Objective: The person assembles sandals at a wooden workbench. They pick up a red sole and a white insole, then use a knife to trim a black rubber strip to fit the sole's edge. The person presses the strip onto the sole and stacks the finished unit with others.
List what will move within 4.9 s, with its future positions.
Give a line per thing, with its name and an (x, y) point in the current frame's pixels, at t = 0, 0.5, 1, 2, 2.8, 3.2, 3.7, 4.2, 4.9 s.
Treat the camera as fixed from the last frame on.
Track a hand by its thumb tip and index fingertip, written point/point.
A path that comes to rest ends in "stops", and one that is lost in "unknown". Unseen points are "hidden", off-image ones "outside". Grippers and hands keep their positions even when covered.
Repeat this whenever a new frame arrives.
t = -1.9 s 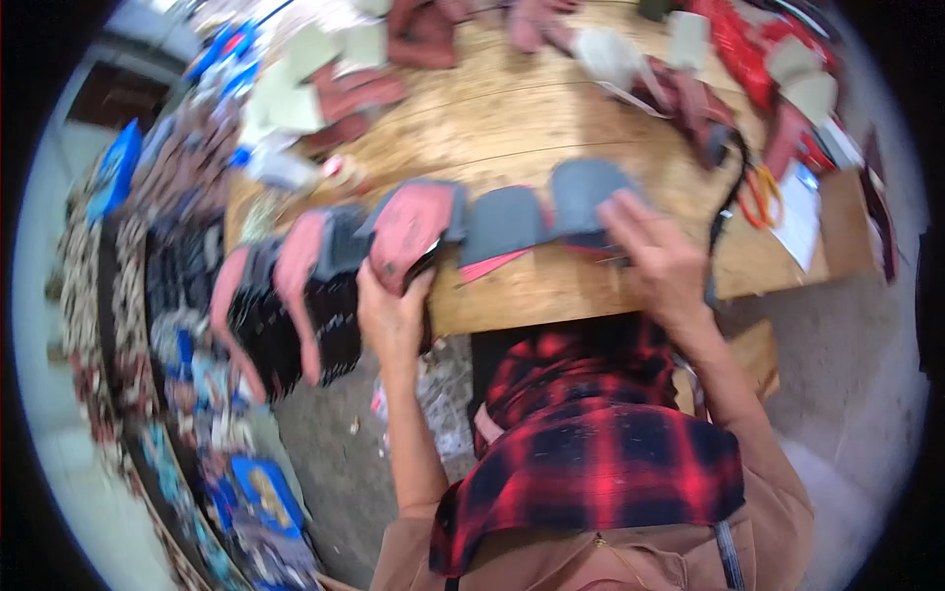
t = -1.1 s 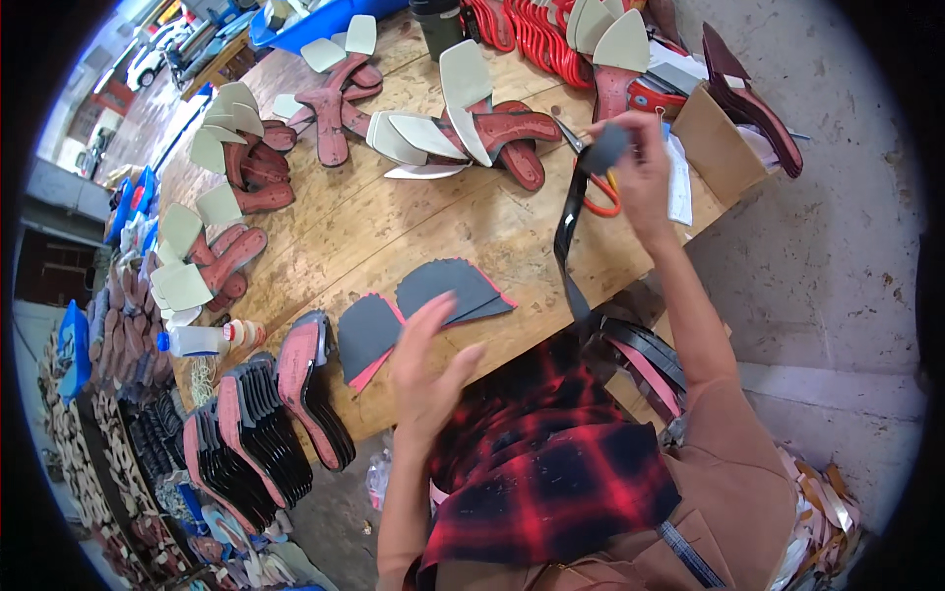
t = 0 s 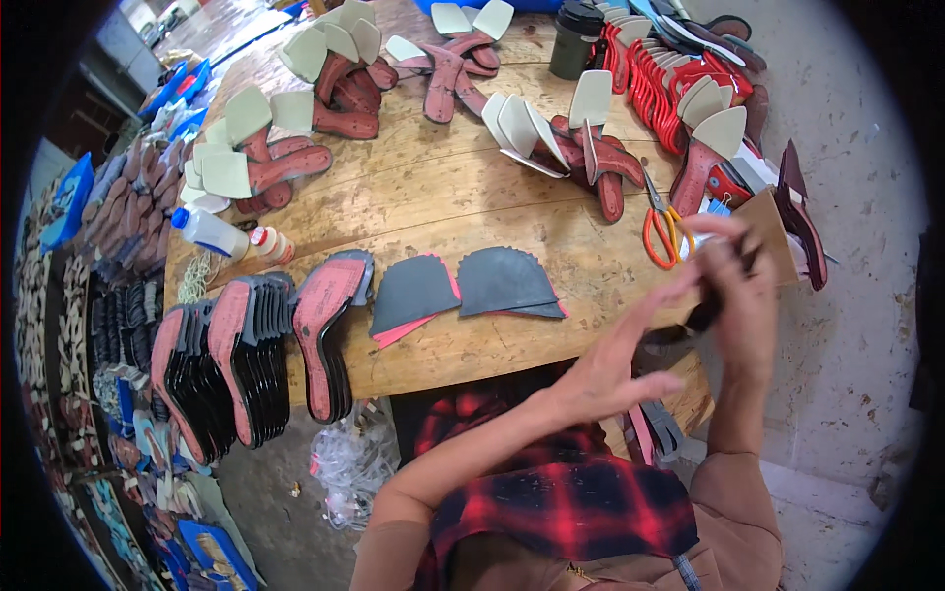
black rubber strip: (682, 331) (606, 337) (670, 386) (654, 298) (643, 285) (641, 283) (630, 303) (655, 299) (674, 297)
small black snips: (749, 254) (671, 318) hidden (672, 311) (662, 302) (660, 299) (670, 316) (696, 299) (714, 287)
red sole with white toe pad: (442, 80) (442, 80) (442, 80) (459, 88) (373, 104) (358, 102) (505, 202) (644, 338) (400, 196)
red sole with white toe pad: (471, 93) (471, 93) (471, 93) (471, 93) (415, 103) (400, 143) (546, 173) (648, 284) (660, 254)
left hand: (682, 382)/(674, 284) (605, 333)/(615, 342) (472, 477)/(477, 480) (470, 89)/(464, 94) (392, 88)/(399, 94) (360, 114)/(362, 105) (522, 277)/(528, 255) (636, 410)/(648, 304) (334, 148)/(326, 136)
right hand: (711, 239)/(690, 226) (641, 298)/(627, 308) unknown

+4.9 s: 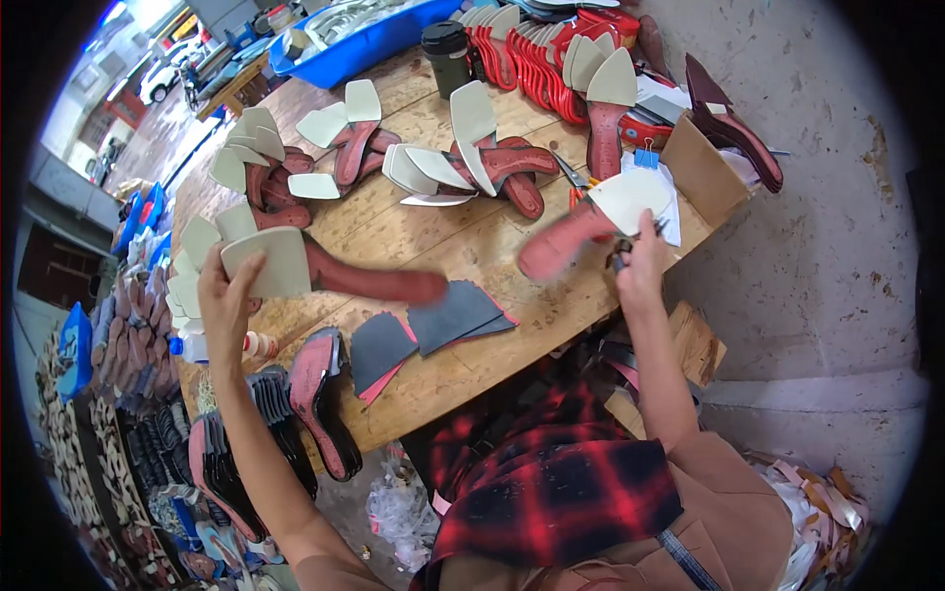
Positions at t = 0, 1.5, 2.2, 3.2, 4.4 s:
black rubber strip: (619, 257) hidden (552, 298) (539, 280) (502, 312)
small black snips: (656, 230) (552, 298) (577, 300) (568, 285) (534, 287)
red sole with white toe pad: (594, 222) (559, 218) stops
red sole with white toe pad: (357, 130) (357, 130) (383, 118) (307, 209) (442, 338)
left hand: (257, 259)/(249, 252) (502, 295)/(502, 285) (388, 139)/(372, 137) (310, 200)/(314, 201) (451, 340)/(467, 328)
right hand: (646, 211)/(635, 213) (517, 305)/(507, 292) (553, 300)/(554, 299) (548, 282)/(547, 282) (495, 293)/(495, 287)

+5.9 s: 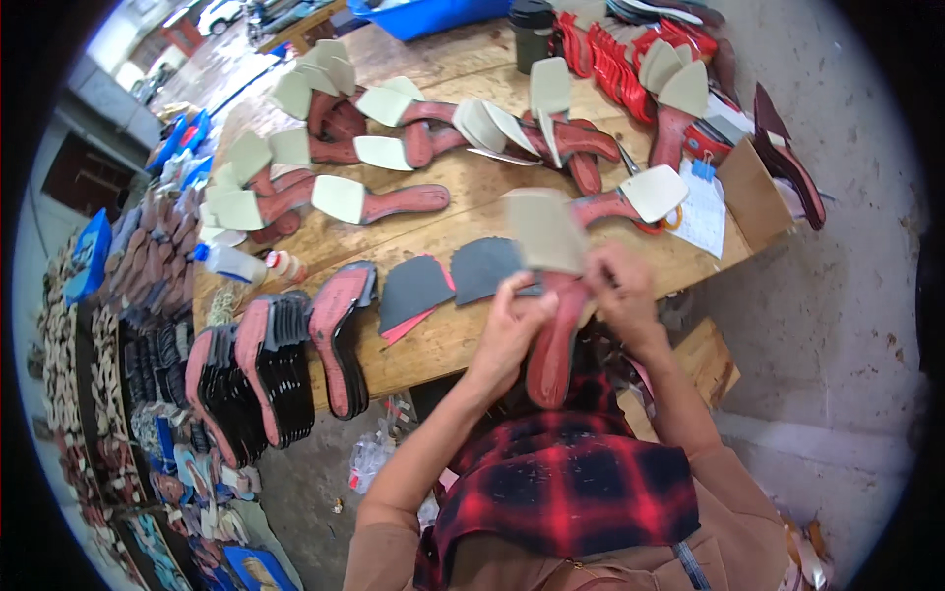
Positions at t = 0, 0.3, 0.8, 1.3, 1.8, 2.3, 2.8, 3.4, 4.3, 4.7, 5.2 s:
black rubber strip: hidden hidden (578, 331) (597, 349) (578, 322) (586, 337) (595, 335) (595, 292) (606, 323) (623, 256) (625, 300)
small black snips: (608, 276) (609, 293) (617, 332) (650, 331) (636, 319) (642, 297) (644, 295) (642, 286) (700, 290) (676, 305) (646, 323)
red sole with white toe pad: (555, 293) (594, 343) (553, 326) (571, 394) (578, 362) (564, 383) (559, 385) (546, 368) (534, 360) (552, 266) (574, 333)
left hand: (549, 302)/(534, 280) (566, 381)/(593, 296) (577, 368)/(571, 350) (541, 442)/(539, 381) (592, 398)/(578, 364) (570, 423)/(580, 367) (579, 359)/(571, 378) (556, 405)/(554, 334) (565, 380)/(566, 305) (591, 243)/(557, 189) (553, 225)/(550, 214)
right hand: (584, 265)/(591, 266) (584, 304)/(577, 313) (593, 330)/(570, 331) (616, 334)/(614, 340) (620, 319)/(591, 326) (612, 297)/(615, 306) (634, 291)/(624, 310) (626, 278)/(601, 288) (665, 277)/(649, 285) (597, 247)/(592, 230) (609, 308)/(590, 304)

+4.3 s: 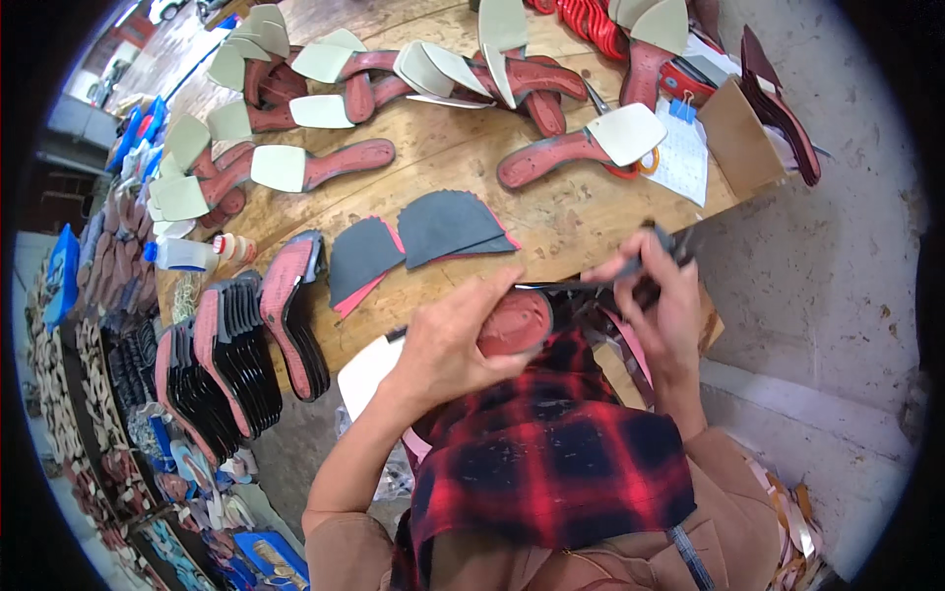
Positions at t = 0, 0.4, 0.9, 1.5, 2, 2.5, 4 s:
black rubber strip: (569, 287) (583, 207) (591, 255) (570, 206) (548, 270) (601, 173) (540, 215)
small black snips: (682, 248) (653, 265) (617, 285) (596, 288) hidden hidden hidden
red sole with white toe pad: (487, 332) (501, 222) (534, 297) (582, 233) (550, 294) (601, 241) (504, 292)
left hand: (526, 352)/(520, 268) (547, 193)/(503, 131) (502, 173)/(498, 161) (490, 258)/(460, 215) (523, 363)/(532, 284) (616, 349)/(575, 214) (510, 370)/(513, 252)
right hand: (640, 232)/(620, 241) (552, 199)/(545, 178) (572, 269)/(550, 265) (593, 295)/(558, 199) (608, 248)/(575, 253) (627, 185)/(603, 167) (541, 236)/(540, 238)

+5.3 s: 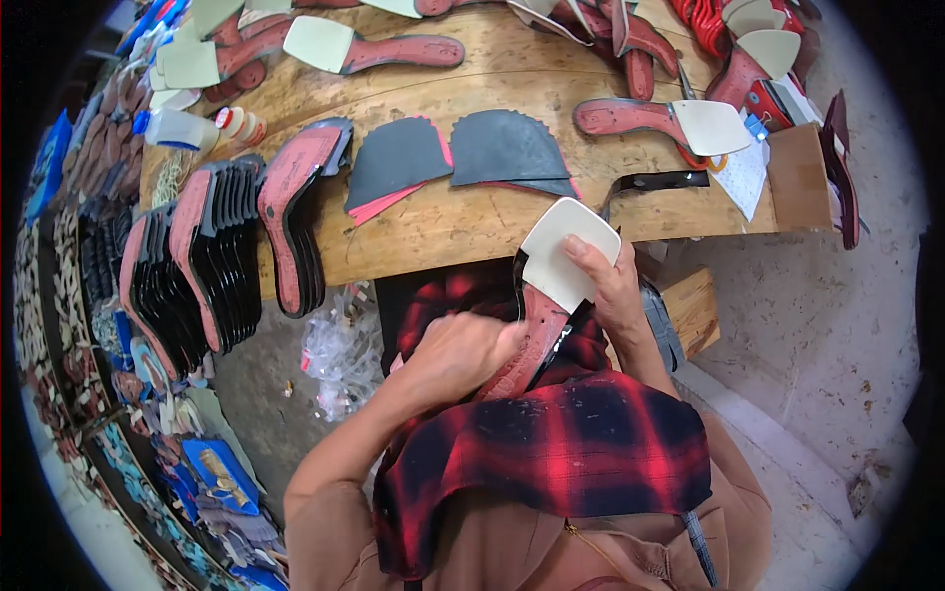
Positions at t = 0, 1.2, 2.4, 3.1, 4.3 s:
small black snips: hidden hidden (435, 191) hidden (401, 158)
red sole with white toe pad: (543, 303) (398, 146) (401, 253) (328, 266) (259, 245)
gray toe cover piece: (397, 160) (397, 160) (397, 160) (397, 160) (373, 166)
left hand: (517, 329)/(497, 339) (313, 115)/(352, 101) (353, 237)/(422, 237) (292, 270)/(325, 272) (279, 284)/(314, 248)
right hand: (571, 242)/(554, 234) (461, 245)/(473, 245) (383, 215)/(406, 228) (348, 315)/(381, 320) (399, 172)/(394, 151)

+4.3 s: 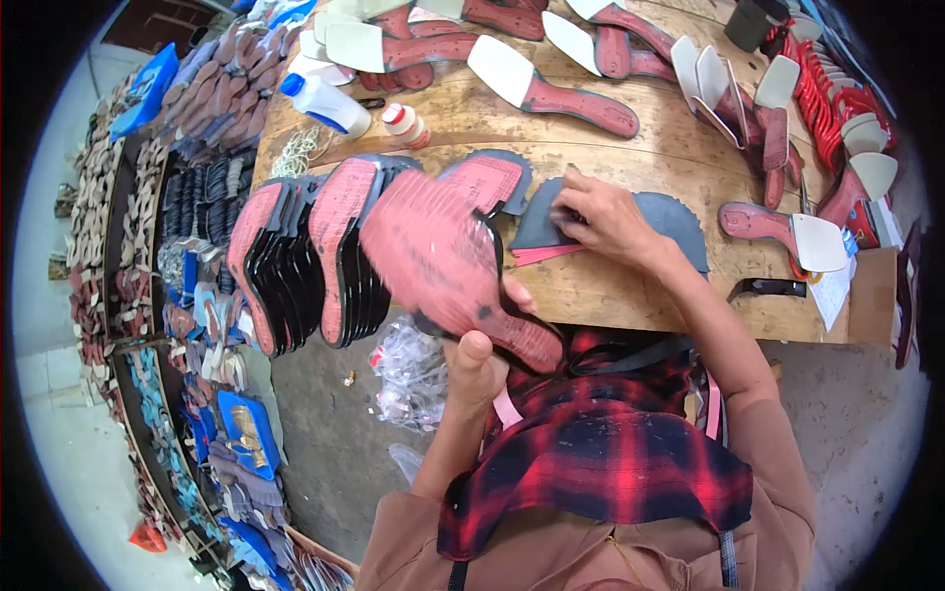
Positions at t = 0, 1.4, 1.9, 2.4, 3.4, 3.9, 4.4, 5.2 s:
black rubber strip: (741, 288) (741, 288) (741, 288) (741, 288) (741, 288) (741, 288) (741, 288) (851, 419)
small black snips: (569, 216) hidden hidden (701, 268) (695, 296) (701, 284) (807, 335) (900, 418)
red sole with white toe pad: (455, 273) (584, 300) (560, 337) (558, 292) (615, 307) (616, 302) (440, 206) (470, 200)
gray toe cover piece: (543, 217) (560, 204) (579, 281) (643, 270) (668, 269) (640, 259) (502, 180) hidden
left hand: (478, 320)/(505, 291) (564, 326)/(568, 299) (590, 353)/(593, 307) (559, 329)/(564, 291) (602, 341)/(596, 339) (609, 360)/(584, 294) (447, 261)/(396, 242) (624, 27)/(613, 22)
right hand: (564, 229)/(564, 208) (576, 175)/(573, 176) (627, 312)/(627, 286) (681, 249)/(659, 251) (688, 263)/(666, 288) (685, 272)/(674, 292) (798, 315)/(786, 307) (910, 393)/(904, 386)

